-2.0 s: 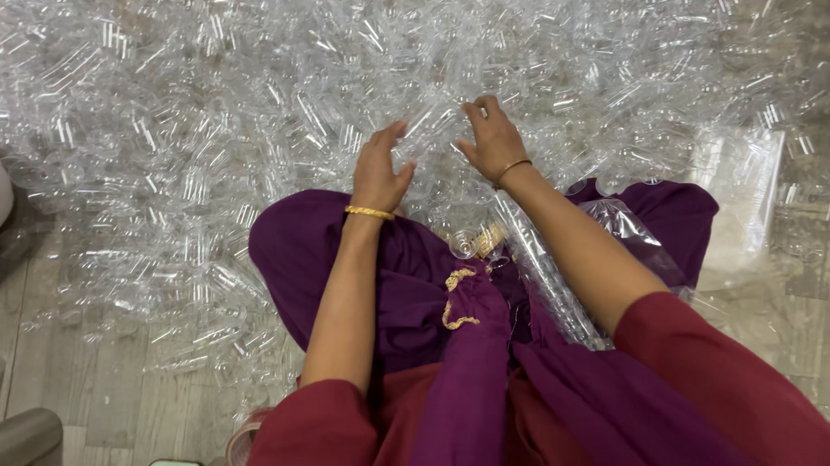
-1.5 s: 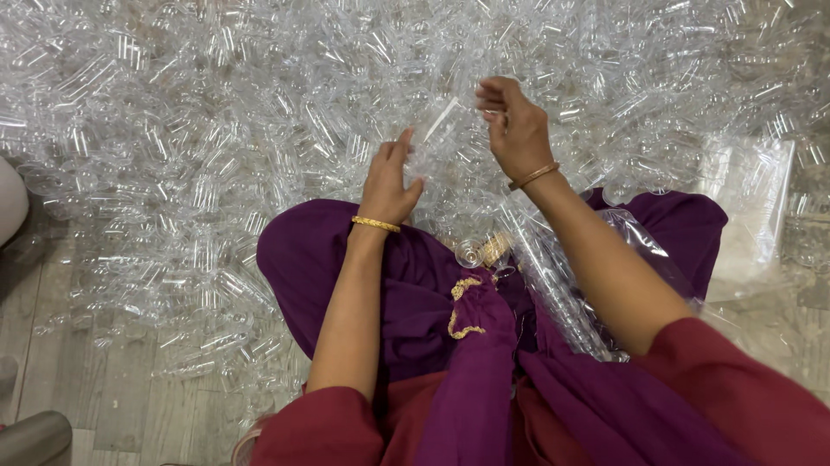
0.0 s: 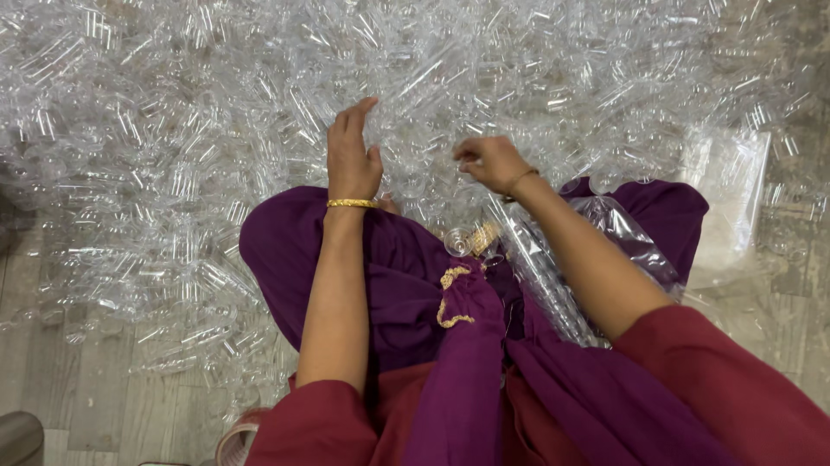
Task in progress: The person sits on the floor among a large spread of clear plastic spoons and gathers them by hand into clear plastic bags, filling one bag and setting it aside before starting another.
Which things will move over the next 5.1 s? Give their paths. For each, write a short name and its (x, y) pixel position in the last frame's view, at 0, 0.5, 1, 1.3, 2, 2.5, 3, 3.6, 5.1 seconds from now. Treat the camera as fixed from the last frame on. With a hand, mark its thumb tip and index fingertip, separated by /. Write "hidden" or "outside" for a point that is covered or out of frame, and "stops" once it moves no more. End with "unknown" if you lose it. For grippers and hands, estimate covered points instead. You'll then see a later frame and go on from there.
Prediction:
stack of clear plastic cups: (412, 88) (425, 98) (362, 66) (403, 73) (438, 72) (454, 82) (394, 49) (354, 50) (806, 385)
clear plastic bag of stacked cups: (586, 269) (586, 269) (586, 269) (586, 269) (586, 269) (586, 269) (586, 269) (586, 269) (667, 265)
left hand: (372, 150)/(372, 98) (367, 155)/(374, 105) (395, 115)/(357, 68) (415, 132)/(392, 84) (433, 151)/(420, 102) (443, 164)/(432, 111) (412, 127)/(378, 80) (404, 114)/(371, 67) (787, 303)/outside
right hand: (461, 157)/(456, 147) (498, 68)/(494, 44) (400, 159)/(407, 116) (426, 148)/(432, 115) (456, 152)/(449, 135) (486, 111)/(486, 74) (464, 138)/(452, 124) (424, 158)/(437, 116) (807, 439)/outside

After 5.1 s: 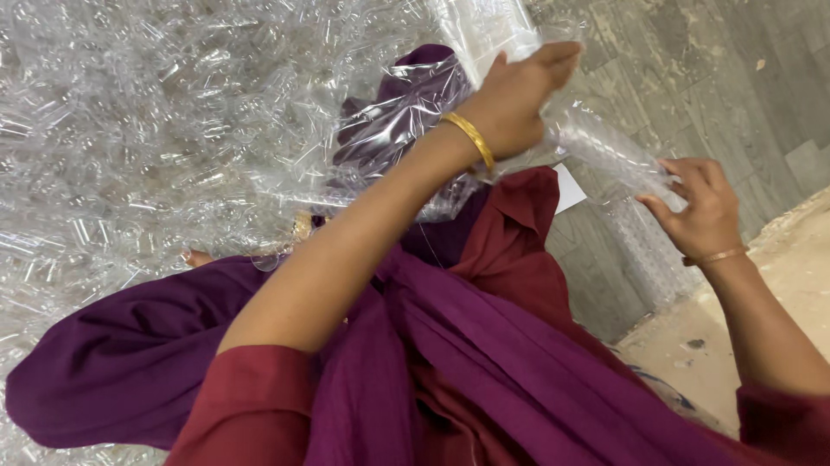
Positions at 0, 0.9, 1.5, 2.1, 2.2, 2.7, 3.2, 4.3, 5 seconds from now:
stack of clear plastic cups: hidden hidden hidden hidden hidden (175, 161) (147, 140) (179, 143) (177, 144)
clear plastic bag of stacked cups: (415, 149) (415, 154) (408, 181) stops
left hand: (530, 106)/(578, 63) (487, 124)/(528, 57) (263, 158)/(227, 129) (222, 153)/(211, 128) (199, 160)/(180, 133) (195, 169)/(151, 143) (165, 161)/(140, 136) (200, 157)/(154, 134) (200, 155)/(161, 134)
right hand: (637, 196)/(660, 161) (533, 135)/(529, 123) (303, 129)/(294, 127) (303, 120)/(303, 110) (305, 96)/(309, 90) (186, 115)/(190, 124) (246, 125)/(211, 102) outside (219, 4)/(214, 6)

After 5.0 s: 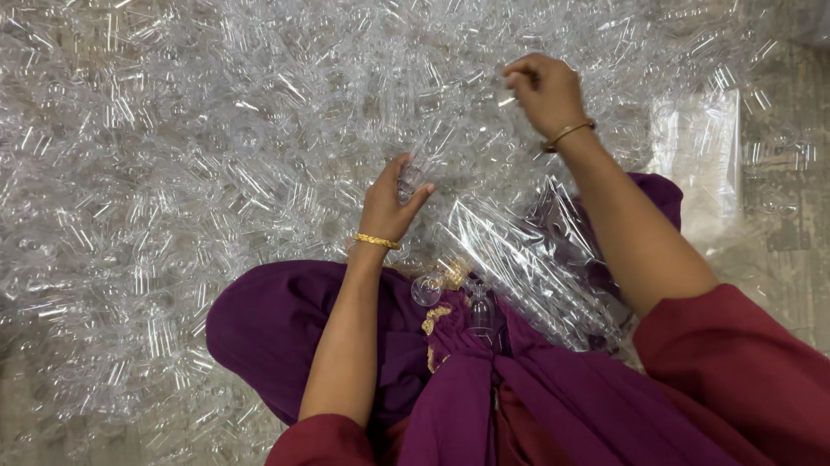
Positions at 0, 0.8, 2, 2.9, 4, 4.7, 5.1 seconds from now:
stack of clear plastic cups: (419, 168) (421, 153) (415, 164) (406, 146) (401, 130) (405, 118) (393, 107)
left hand: (434, 186)/(408, 153) (425, 182)/(400, 150) (402, 211)/(387, 166) (379, 205)/(369, 160) (373, 199)/(359, 154) (381, 199)/(361, 153) (377, 194)/(352, 150)
right hand: (512, 75)/(506, 74) outside (470, 111)/(464, 112) (454, 112)/(442, 108) (452, 119)/(435, 110) (470, 79)/(466, 86) (451, 124)/(454, 101)

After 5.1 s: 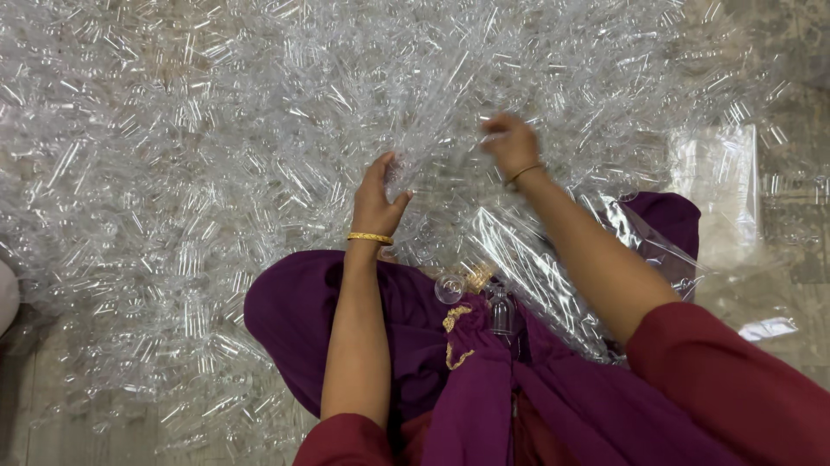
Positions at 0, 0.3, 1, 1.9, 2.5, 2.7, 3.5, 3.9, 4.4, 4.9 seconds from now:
stack of clear plastic cups: (431, 116) (451, 122) (433, 92) (467, 99) (489, 94) (612, 120) outside (808, 375) hidden hidden
clear plastic bag of stacked cups: (571, 276) (571, 276) (571, 276) (571, 276) (571, 276) (571, 276) (573, 274) (609, 273) (597, 261) (593, 272)
left hand: (409, 194)/(390, 152) (418, 198)/(407, 156) (424, 179)/(397, 142) (435, 191)/(418, 147) (482, 178)/(468, 132) (599, 179)/(606, 121) (706, 325)/(716, 317) (776, 279)/(805, 270) (828, 350)/outside (650, 251)/(670, 225)
right hand: (481, 136)/(486, 116) (548, 49)/(564, 10) (435, 199)/(428, 159) (473, 155)/(484, 111) (517, 167)/(524, 114) (594, 204)/(607, 160) outside outside (722, 339)/(738, 307) (762, 300)/(754, 286)

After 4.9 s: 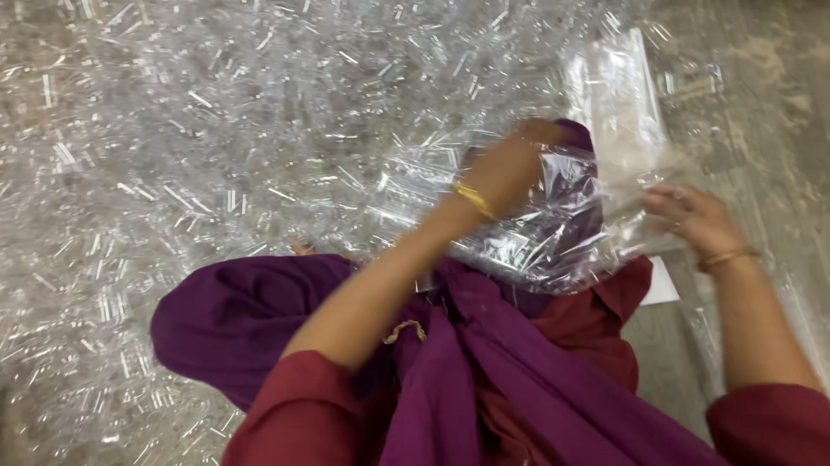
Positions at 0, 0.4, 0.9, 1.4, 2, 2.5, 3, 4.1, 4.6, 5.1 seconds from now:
stack of clear plastic cups: hidden hidden hidden (335, 161) (320, 157) (319, 148) (333, 150) (343, 131) (320, 125) (309, 119)
clear plastic bag of stacked cups: (506, 214) (481, 209) stops
left hand: (532, 182)/(542, 151) (322, 127)/(326, 101) (278, 134)/(276, 119) (311, 131)/(332, 119) (313, 141)/(311, 120) (309, 135)/(306, 110) (301, 133)/(328, 116) (331, 176)/(308, 133) (321, 169)/(292, 130) (312, 169)/(285, 131)
right hand: (659, 200)/(653, 188) (566, 61)/(581, 27) (403, 92)/(393, 55) (377, 122)/(352, 93) (373, 82)/(373, 40) (374, 120)/(382, 107) (367, 115)/(331, 90) (380, 73)/(378, 75) (346, 87)/(342, 80) (337, 78)/(327, 71)

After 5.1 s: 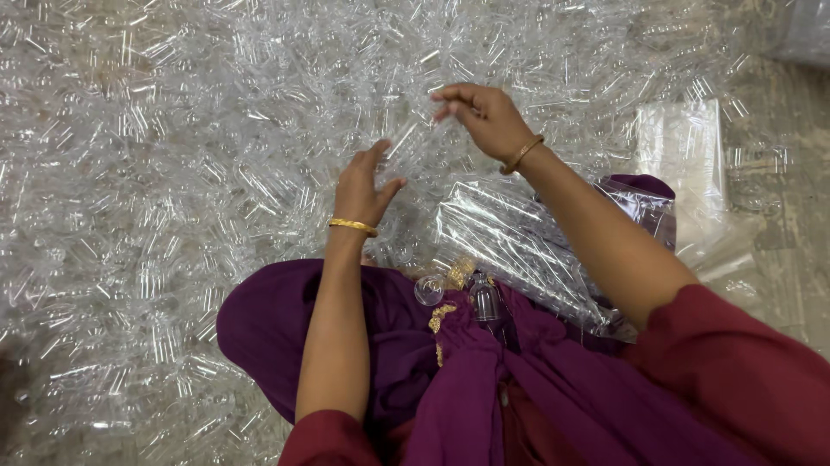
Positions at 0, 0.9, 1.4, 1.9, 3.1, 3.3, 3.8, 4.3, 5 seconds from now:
stack of clear plastic cups: (412, 133) (350, 115) (422, 118) (478, 139) (444, 129) (439, 128) (484, 86) (653, 119) (765, 327)
clear plastic bag of stacked cups: (551, 255) (551, 255) (551, 255) (551, 255) (551, 255) (551, 255) (551, 255) (551, 255) (540, 235)
left hand: (402, 183)/(384, 140) (390, 142)/(368, 110) (416, 172)/(396, 118) (422, 186)/(424, 139) (397, 182)/(391, 140) (396, 181)/(391, 139) (458, 175)/(446, 127) (605, 167)/(605, 153) (736, 277)/(767, 247)
right hand: (453, 100)/(442, 90) (433, 182)/(433, 150) (556, 106)/(571, 90) (534, 118)/(534, 102) (502, 103)/(497, 86) (532, 75)/(525, 69) (514, 156)/(519, 112) (644, 203)/(688, 172) (788, 366)/outside

